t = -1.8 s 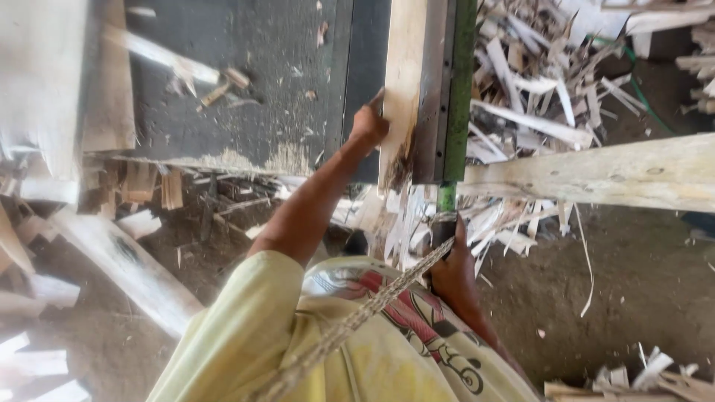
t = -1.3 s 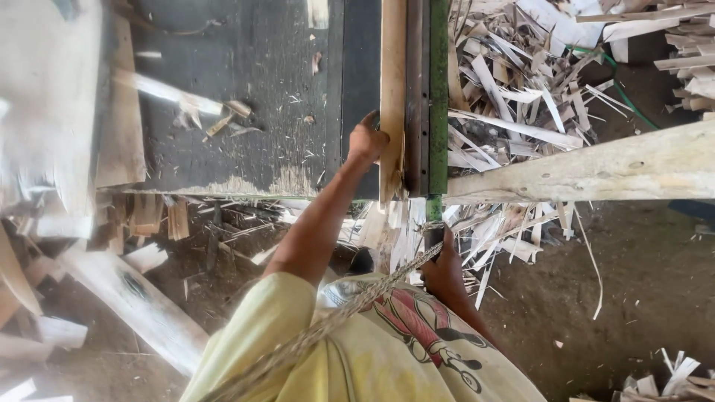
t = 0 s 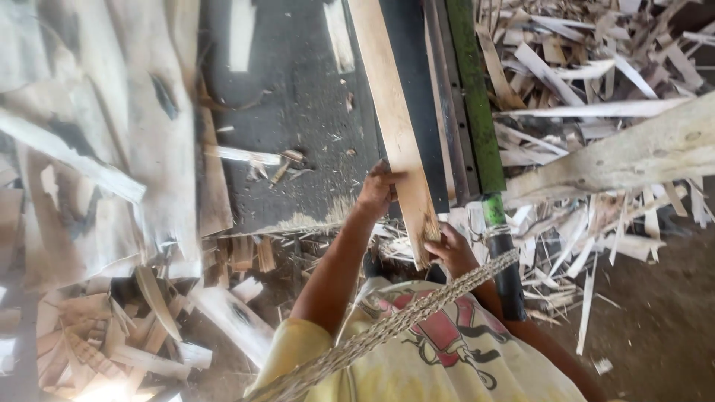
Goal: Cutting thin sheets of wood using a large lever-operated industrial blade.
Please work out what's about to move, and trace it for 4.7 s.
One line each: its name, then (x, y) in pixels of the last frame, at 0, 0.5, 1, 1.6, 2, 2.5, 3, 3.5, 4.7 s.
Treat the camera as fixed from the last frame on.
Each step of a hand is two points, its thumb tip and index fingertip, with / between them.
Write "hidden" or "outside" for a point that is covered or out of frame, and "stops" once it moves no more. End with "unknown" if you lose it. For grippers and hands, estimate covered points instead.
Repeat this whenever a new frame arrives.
green lever blade with black handle: (480, 140) (480, 140) (503, 149) (470, 142) (496, 123) stops
thin wood sheet with ragged brown end: (393, 112) (247, 105) (257, 155) (257, 159) (291, 204) (251, 192) hidden hidden hidden
left hand: (406, 172)/(406, 162) (339, 126)/(341, 124) (360, 139)/(359, 139) (356, 139)/(354, 140) (364, 217)/(372, 215) (298, 215)/(300, 207) (167, 275)/(192, 247) (377, 153)/(367, 144) (387, 133)/(370, 122)
right hand: (426, 244)/(426, 225) (530, 188)/(525, 178) (505, 280)/(524, 204) (481, 256)/(485, 237) (473, 235)/(473, 226) (432, 239)/(435, 228) (291, 289)/(277, 261) (438, 241)/(439, 238) (466, 176)/(468, 185)

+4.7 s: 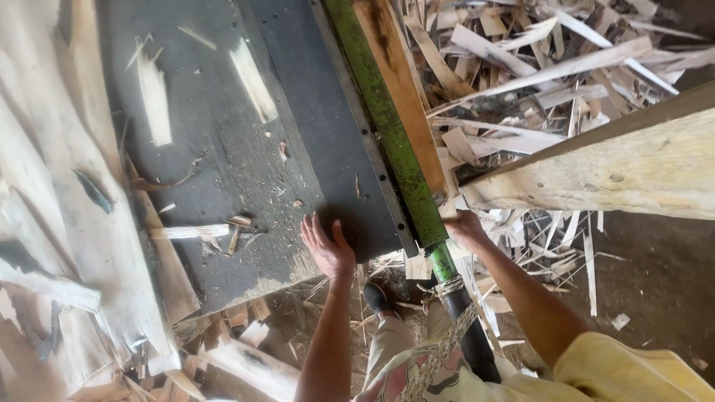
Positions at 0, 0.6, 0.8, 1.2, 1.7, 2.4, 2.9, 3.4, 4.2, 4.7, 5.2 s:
green lever blade with black handle: (404, 179) (404, 179) (404, 179) (404, 179) (404, 179) (404, 179) (404, 179) (404, 179) (404, 179) (408, 216) (406, 218)
wide wood sheet with dark brown stain: (402, 89) outside (506, 19) (372, 66) (330, 142) (364, 190) (359, 189) (339, 182) (350, 167) (359, 156) (365, 150)
left hand: (334, 220)/(313, 211) (331, 224)/(304, 214) (336, 203)/(312, 176) (304, 166)/(315, 89) (333, 216)/(342, 208) (361, 268)/(368, 267) (289, 256)/(301, 253) (341, 241)/(337, 223) (362, 244)/(334, 213) (371, 208)/(344, 180) (374, 193)/(348, 163)
right hand: (438, 222)/(444, 229) (487, 198)/(499, 193) (513, 222)/(524, 196) (451, 258)/(464, 189) (486, 271)/(484, 245) (420, 272)/(422, 265) (433, 265)/(437, 260) (429, 302)/(426, 286) (451, 297)/(454, 282) (462, 375)/(480, 303) (466, 365)/(475, 297)

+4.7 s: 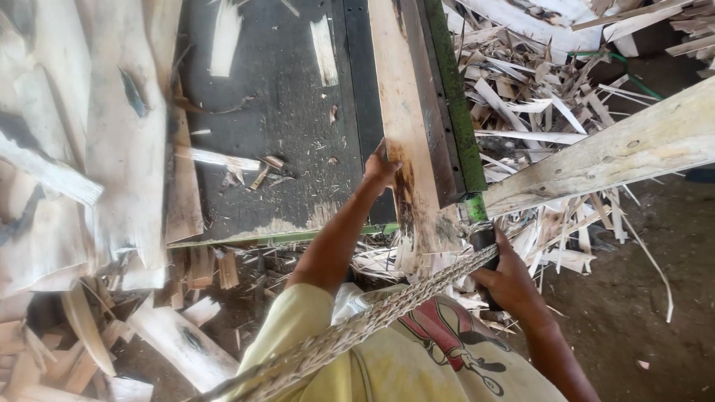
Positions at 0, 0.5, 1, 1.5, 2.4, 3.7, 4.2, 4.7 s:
green lever blade with black handle: (461, 134) (453, 138) (450, 143) (451, 157) (478, 138) (446, 153) (454, 152) (470, 147)
wide wood sheet with dark brown stain: (404, 117) (408, 117) (404, 129) (412, 129) (368, 86) (258, 167) (241, 157) (346, 115)
left hand: (401, 163)/(383, 137) (405, 153)/(388, 127) (404, 156)/(386, 131) (409, 154)/(396, 128) (392, 111)/(370, 96) (374, 139)/(374, 145) (381, 132)/(377, 137) (374, 186)/(369, 185)
right hand: (470, 273)/(491, 224) (473, 269)/(488, 219) (468, 267)/(484, 222) (458, 274)/(473, 240) (474, 260)/(485, 225) (456, 261)/(465, 237) (460, 250)/(471, 226) (482, 266)/(490, 237)

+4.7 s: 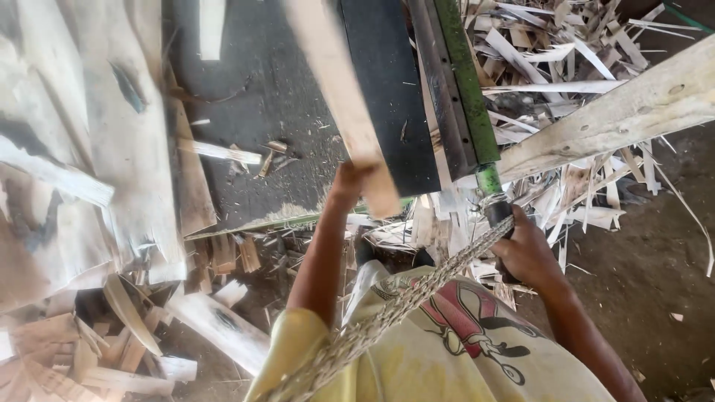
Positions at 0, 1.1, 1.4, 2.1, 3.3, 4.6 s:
green lever blade with black handle: (471, 117) (472, 117) (472, 116) (458, 129) (465, 72) (465, 72)
wide wood sheet with dark brown stain: (338, 95) (314, 127) (288, 122) (294, 125) (251, 197) hidden
left hand: (376, 167)/(371, 166) (303, 143)/(310, 143) (296, 134)/(297, 129) (289, 136)/(283, 133) (300, 214)/(295, 206) (375, 145)/(362, 133)
right hand: (492, 243)/(499, 211) (480, 235)/(497, 211) (492, 235)/(500, 212) (472, 235)/(478, 226) (396, 211)/(391, 204) (441, 207)/(447, 196)

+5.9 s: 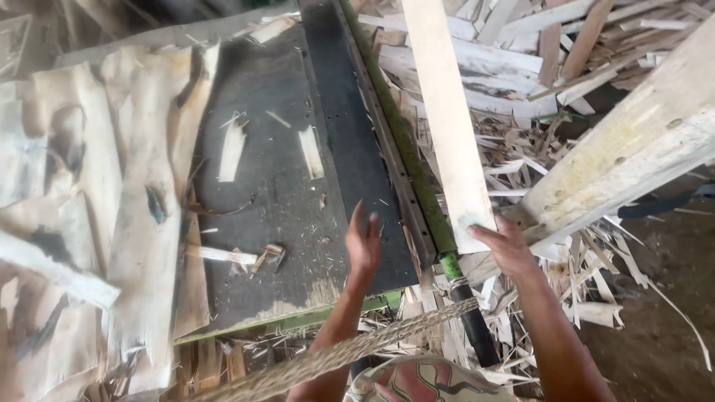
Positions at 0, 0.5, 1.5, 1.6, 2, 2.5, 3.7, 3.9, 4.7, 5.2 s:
green lever blade with black handle: (419, 184) (419, 184) (430, 202) (430, 204) (437, 205) (428, 206) (433, 212) (434, 215) (439, 219) (440, 218)
narrow wood strip with gray-spotted end: (446, 112) (357, 145) (315, 193) (314, 192) (323, 210) (337, 232) (308, 205) (316, 210) (325, 211) (325, 209)
left hand: (374, 215)/(360, 201) (372, 198)/(371, 187) (330, 271)/(296, 250) (324, 274)/(289, 250) (317, 257)/(306, 244) (265, 260)/(269, 251) (276, 224)/(277, 228) (310, 238)/(313, 235) (333, 244)/(333, 238) (336, 248)/(330, 243)
right hand: (471, 229)/(475, 220) (432, 254)/(428, 231) (455, 274)/(464, 242) (455, 272)/(469, 242) (456, 268)/(470, 237) (453, 320)/(465, 248) (451, 306)/(458, 291) (451, 307)/(463, 298) (445, 309)/(459, 294) (464, 318)/(459, 296)

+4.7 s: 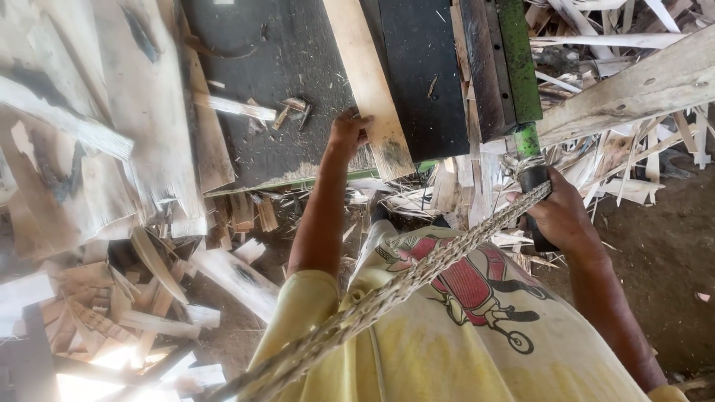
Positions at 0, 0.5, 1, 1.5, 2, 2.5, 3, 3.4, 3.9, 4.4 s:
green lever blade with black handle: (520, 89) (518, 88) (504, 79) (503, 76) (496, 51) hidden hidden hidden hidden hidden
narrow wood strip with gray-spotted end: (363, 73) (362, 70) (404, 51) (414, 41) (392, 95) (143, 170) hidden hidden hidden hidden
whitish rough wood strip: (61, 117) (61, 117) (61, 117) (61, 117) (61, 117) (61, 117) (61, 117) (61, 117) (13, 105) outside
left hand: (370, 116)/(368, 109) (371, 121)/(364, 114) (404, 101)/(393, 85) (418, 100)/(396, 70) (415, 165)/(402, 153) (219, 228)/(202, 220) (36, 318)/(68, 297) (67, 276)/(89, 264) (11, 324)/(27, 307) outside
right hand: (508, 196)/(523, 182) (525, 207)/(522, 183) (510, 202)/(515, 183) (509, 210)/(514, 185) (458, 209)/(454, 201) (301, 219)/(294, 209) (109, 284)/(115, 273) (101, 212)/(91, 185) (108, 144)/(97, 126) outside

